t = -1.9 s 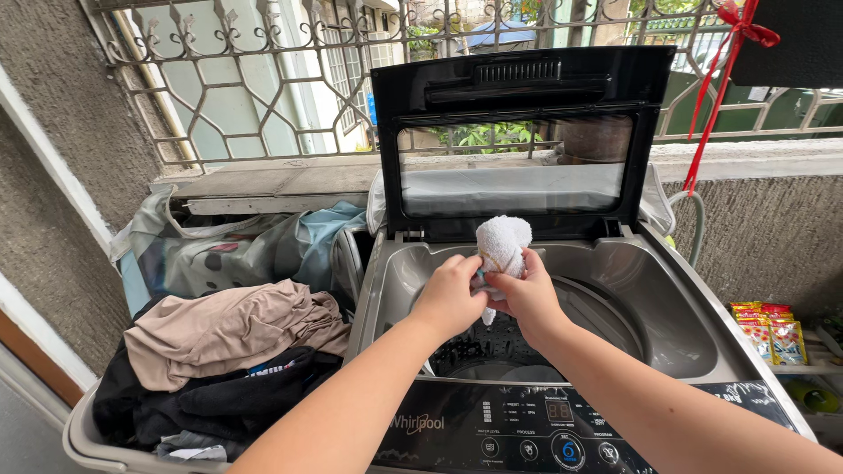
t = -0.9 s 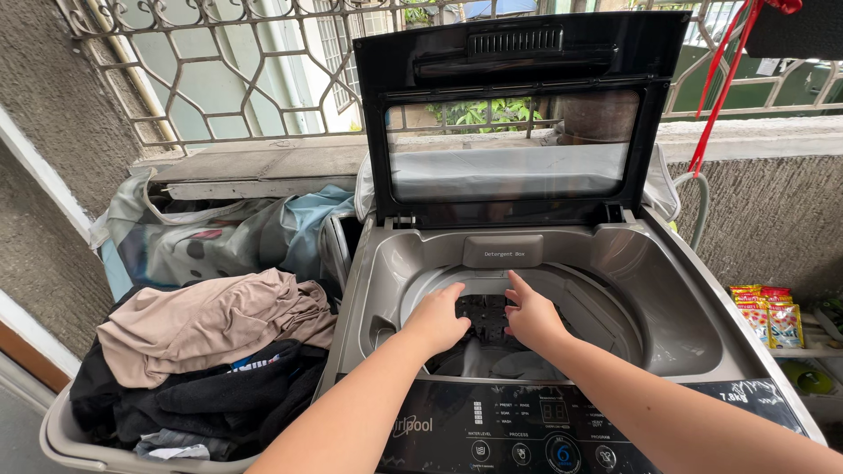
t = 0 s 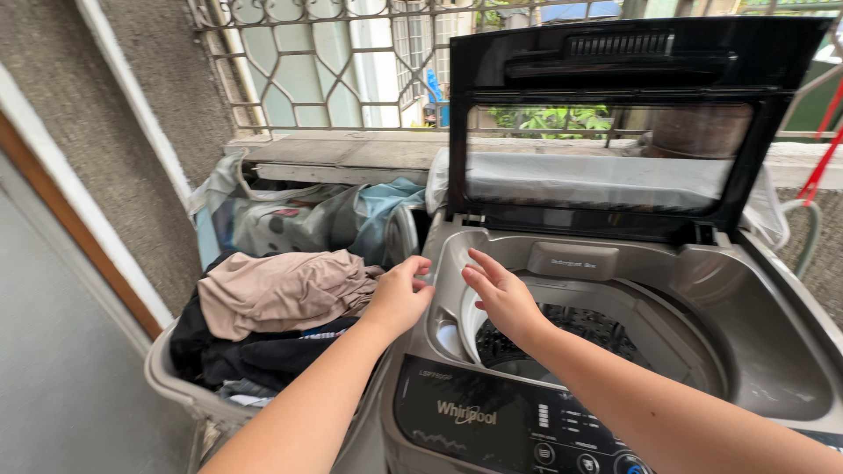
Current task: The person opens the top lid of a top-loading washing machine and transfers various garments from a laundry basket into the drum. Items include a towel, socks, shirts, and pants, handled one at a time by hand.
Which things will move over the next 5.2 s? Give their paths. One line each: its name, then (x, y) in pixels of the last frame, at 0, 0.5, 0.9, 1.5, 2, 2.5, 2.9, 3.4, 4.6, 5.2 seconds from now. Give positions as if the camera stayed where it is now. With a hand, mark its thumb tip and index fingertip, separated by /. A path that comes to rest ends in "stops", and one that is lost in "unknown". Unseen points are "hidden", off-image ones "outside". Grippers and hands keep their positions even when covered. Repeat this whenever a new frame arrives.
black sock: hidden (359, 336) (360, 336) (380, 255) (441, 238) (513, 255) (543, 270) (566, 308) hidden hidden
left hand: (432, 289)/(429, 262) (358, 346)/(349, 307) (340, 363)/(346, 327) (355, 263)/(352, 241) (439, 236)/(435, 217) (523, 250)/(503, 239) (528, 261)/(517, 255) (513, 282)/(507, 279) (369, 278)/(369, 274) (323, 323)/(322, 308)
right hand: (468, 272)/(471, 251) (409, 304)/(414, 266) (406, 309)/(410, 271) (407, 293)/(415, 254) (433, 283)/(465, 224) (485, 283)/(523, 241) (530, 292)/(550, 257) (563, 318)/(576, 288) (457, 291)/(468, 243) (422, 304)/(429, 255)

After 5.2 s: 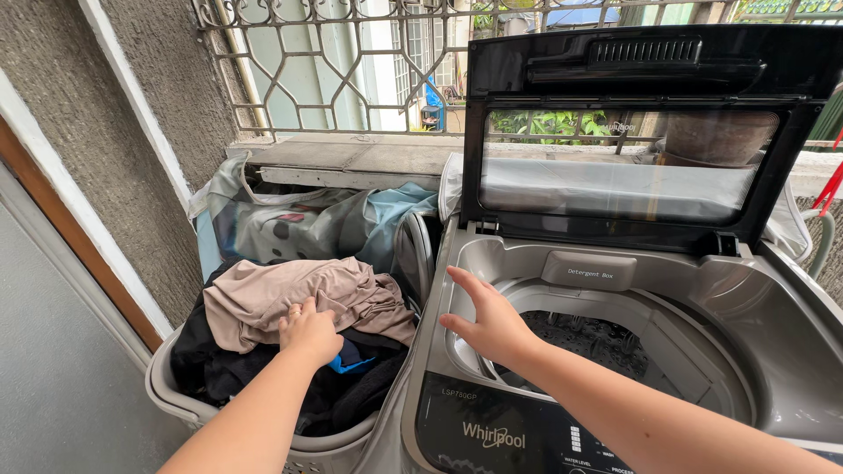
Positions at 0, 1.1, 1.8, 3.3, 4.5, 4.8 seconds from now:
beige shirt: (306, 298) (367, 306) (411, 279) (484, 316) (542, 314) (576, 298)
left hand: (333, 337)/(332, 320) (427, 216)/(426, 213) (425, 313)/(388, 260) (459, 266)/(461, 255) (500, 335)/(484, 259) (450, 298)/(447, 259)
right hand: (444, 322)/(450, 268) (411, 285)/(440, 252) (485, 224)/(474, 223) (575, 287)/(592, 272) (566, 261)/(549, 247) (626, 236)/(606, 216)

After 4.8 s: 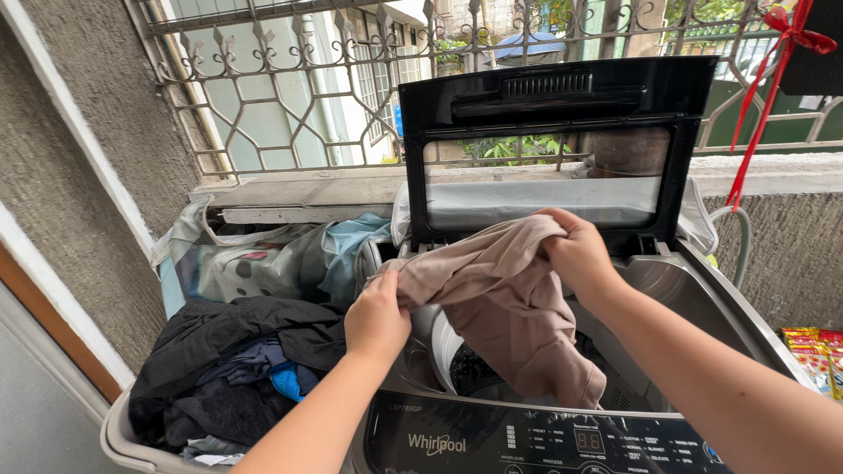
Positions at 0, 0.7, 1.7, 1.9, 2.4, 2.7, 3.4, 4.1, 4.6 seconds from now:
beige shirt: (501, 292) (533, 325) (538, 391) stops
black shorts: (230, 332) (230, 332) (230, 332) (230, 332) (230, 332) (230, 332) (230, 332) (230, 332) (262, 312)
left hand: (401, 306)/(395, 271) (477, 267)/(478, 262) (487, 323)/(483, 304) (483, 319)/(478, 299) (423, 295)/(427, 286) (357, 300)/(360, 292) (282, 327)/(287, 314) (275, 338)/(274, 326) (263, 303)/(268, 301)
right hand: (542, 237)/(526, 222) (614, 300)/(606, 295) (588, 343)/(585, 326) (571, 336)/(568, 316) (488, 313)/(484, 293) (446, 319)/(440, 295) (365, 333)/(356, 298) (362, 343)/(353, 305) (366, 345)/(359, 310)

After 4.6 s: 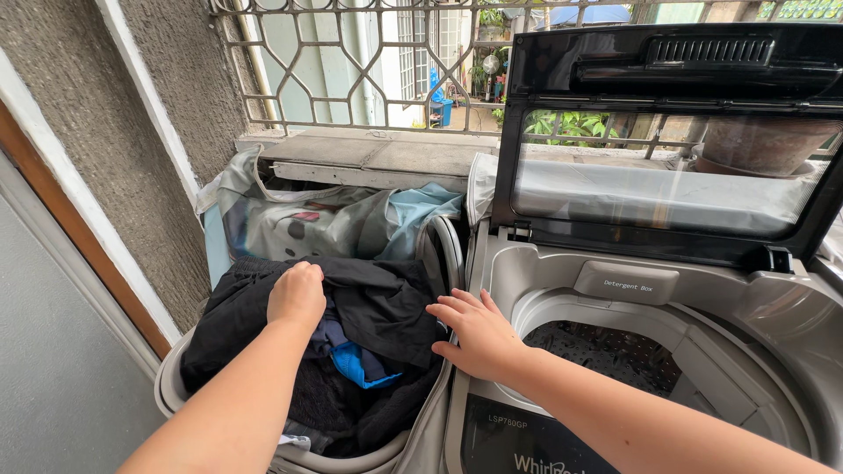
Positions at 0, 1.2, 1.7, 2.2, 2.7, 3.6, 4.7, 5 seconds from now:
black shorts: (310, 290) (356, 329) (455, 270) (519, 280) (580, 305) (644, 363) (653, 381) (659, 405)
left hand: (313, 280)/(318, 279) (330, 198)/(336, 197) (394, 263)/(365, 221) (413, 391)/(399, 329) (403, 296)/(398, 276) (579, 277)/(582, 255) (590, 311)/(595, 289) (616, 334)/(609, 290)
right hand: (438, 351)/(430, 307) (423, 317)/(431, 297) (517, 175)/(520, 174) (608, 184)/(612, 179) (662, 227)/(664, 224) (715, 369)/(714, 354) (713, 395)/(712, 383) (718, 385)/(715, 378)

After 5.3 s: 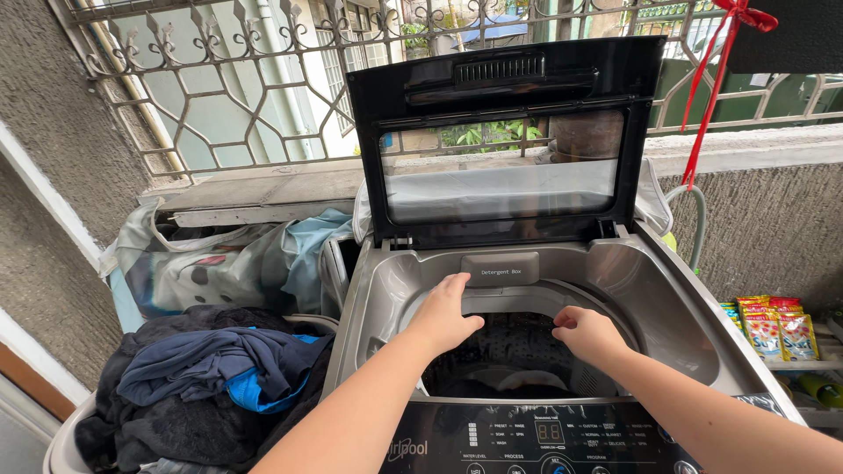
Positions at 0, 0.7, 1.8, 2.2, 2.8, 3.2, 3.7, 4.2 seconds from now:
navy blue garment: (211, 362) (211, 362) (211, 362) (219, 342) (233, 338) (321, 300) (372, 295) (399, 309)
left hand: (479, 323)/(464, 274) (318, 321)/(321, 303) (272, 358)/(276, 350) (268, 299)/(267, 297) (302, 308)/(285, 277) (259, 349)/(215, 300) (295, 339)/(270, 286) (290, 305)/(295, 291)
right hand: (556, 334)/(557, 325) (430, 316)/(430, 302) (371, 342)/(373, 296) (325, 348)/(329, 285) (310, 288)/(311, 282) (357, 226)/(353, 226) (443, 216)/(436, 213) (500, 261)/(495, 257)

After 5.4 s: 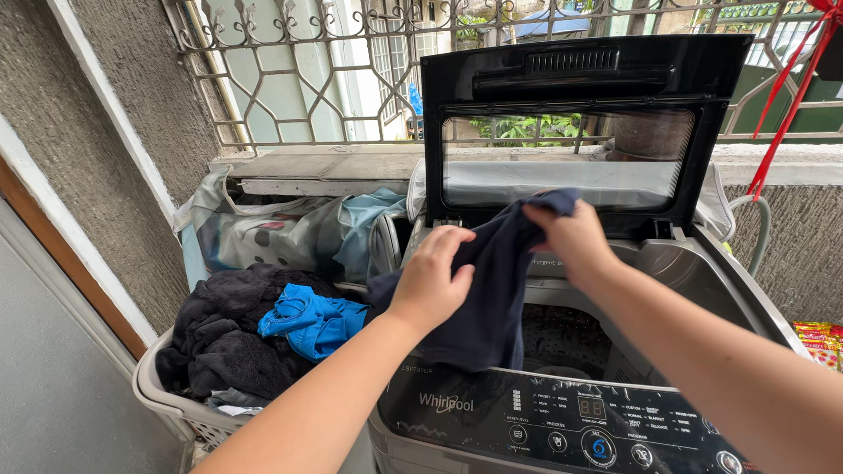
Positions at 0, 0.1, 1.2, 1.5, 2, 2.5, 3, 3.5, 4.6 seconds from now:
navy blue garment: (485, 290) (511, 282) (538, 346) (519, 340) hidden hidden hidden hidden hidden
bright blue garment: (314, 321) (314, 321) (314, 321) (314, 321) (314, 321) (314, 321) (314, 321) (295, 293) (277, 254)
left hand: (470, 266)/(470, 237) (454, 270)/(458, 243) (457, 335)/(461, 314) (497, 348)/(499, 312) (479, 342)/(476, 312) (393, 282)/(397, 266) (327, 302)/(318, 285) (303, 312)/(280, 294) (324, 268)/(330, 270)
right hand: (530, 205)/(529, 204) (557, 195)/(556, 190) (534, 323)/(536, 311) (507, 334)/(509, 318) (501, 327)/(500, 302) (416, 298)/(412, 266) (348, 289)/(348, 258) (335, 303)/(355, 283) (332, 250)/(318, 260)

